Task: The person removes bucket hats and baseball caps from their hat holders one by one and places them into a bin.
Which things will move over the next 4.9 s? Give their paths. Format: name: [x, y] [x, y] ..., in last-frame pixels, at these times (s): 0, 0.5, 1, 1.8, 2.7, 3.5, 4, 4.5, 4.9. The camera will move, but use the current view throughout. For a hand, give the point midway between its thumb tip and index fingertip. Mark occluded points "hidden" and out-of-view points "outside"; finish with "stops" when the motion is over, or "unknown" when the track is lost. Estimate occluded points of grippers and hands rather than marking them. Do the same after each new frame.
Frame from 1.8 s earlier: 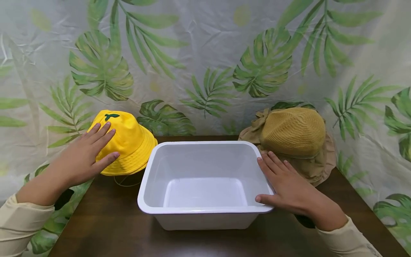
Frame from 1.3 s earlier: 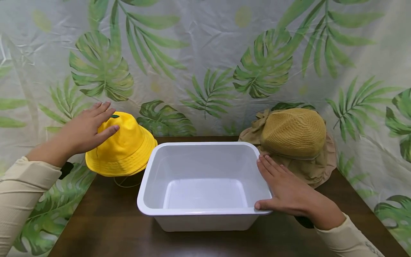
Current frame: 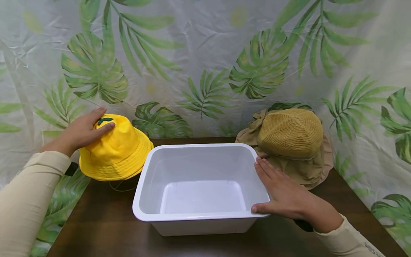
yellow bucket hat with green sprout: [116, 148] [116, 147] [116, 147] [113, 141] [115, 136] [117, 132] [128, 132] [143, 135] [166, 141]
left hand: [114, 117] [114, 117] [114, 115] [110, 107] [113, 100] [115, 94] [125, 92] [140, 94] [165, 101]

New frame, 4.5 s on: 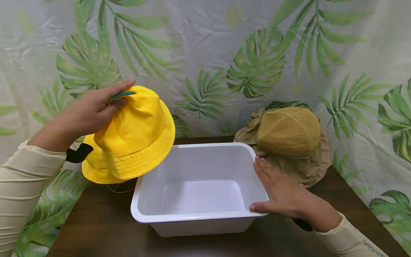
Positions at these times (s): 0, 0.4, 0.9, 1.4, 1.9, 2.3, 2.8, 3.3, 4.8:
yellow bucket hat with green sprout: [136, 133] [159, 140] [184, 153] [191, 166] [195, 172] [197, 173] [197, 180] [189, 186] [196, 194]
left hand: [136, 94] [160, 100] [189, 115] [202, 132] [210, 143] [217, 145] [221, 155] [216, 162] [182, 141]

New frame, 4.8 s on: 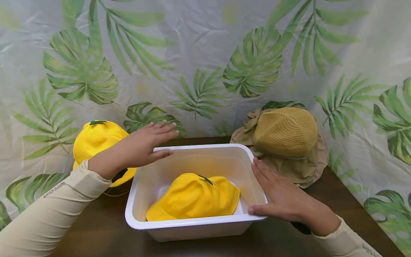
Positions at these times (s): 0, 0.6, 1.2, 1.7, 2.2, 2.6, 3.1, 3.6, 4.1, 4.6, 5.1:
yellow bucket hat with green sprout: [101, 144] [101, 144] [101, 144] [101, 144] [107, 156] [106, 156] [107, 157] [105, 156] [104, 156] stops
left hand: [178, 143] [124, 116] [108, 112] [105, 114] [104, 115] [106, 116] [102, 118] [103, 117] [100, 116] [101, 116] [105, 118]

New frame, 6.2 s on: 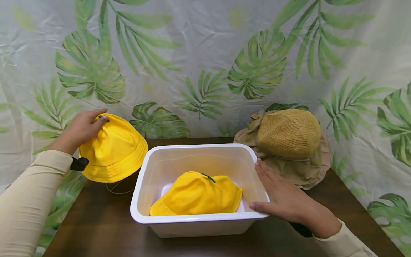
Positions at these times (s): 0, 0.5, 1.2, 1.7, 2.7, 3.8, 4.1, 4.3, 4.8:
yellow bucket hat with green sprout: [114, 148] [115, 145] [114, 142] [111, 140] [107, 142] [100, 144] [100, 144] [100, 144] [95, 144]
left hand: [113, 113] [110, 109] [102, 107] [89, 108] [81, 110] [67, 119] [65, 122] [65, 124] [55, 124]

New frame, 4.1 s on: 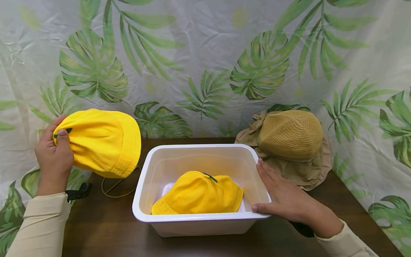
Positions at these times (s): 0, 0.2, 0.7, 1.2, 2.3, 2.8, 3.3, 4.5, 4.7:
yellow bucket hat with green sprout: [103, 143] [102, 143] [98, 142] [89, 137] [145, 141] [187, 158] [199, 175] [202, 190] [200, 193]
left hand: [69, 120] [68, 123] [58, 122] [50, 108] [147, 96] [200, 118] [220, 144] [223, 170] [220, 174]

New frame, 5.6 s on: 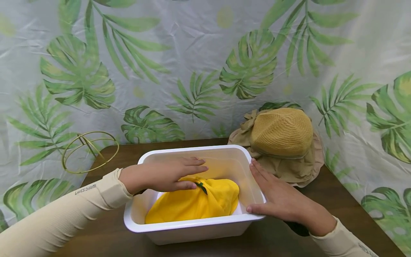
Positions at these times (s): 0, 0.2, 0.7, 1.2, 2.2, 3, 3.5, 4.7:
left hand: [205, 178] [195, 171] [157, 170] [148, 187] [150, 198] stops
right hand: [251, 184] [251, 184] [251, 183] [251, 183] [256, 175] [292, 126] [287, 119] [283, 122]

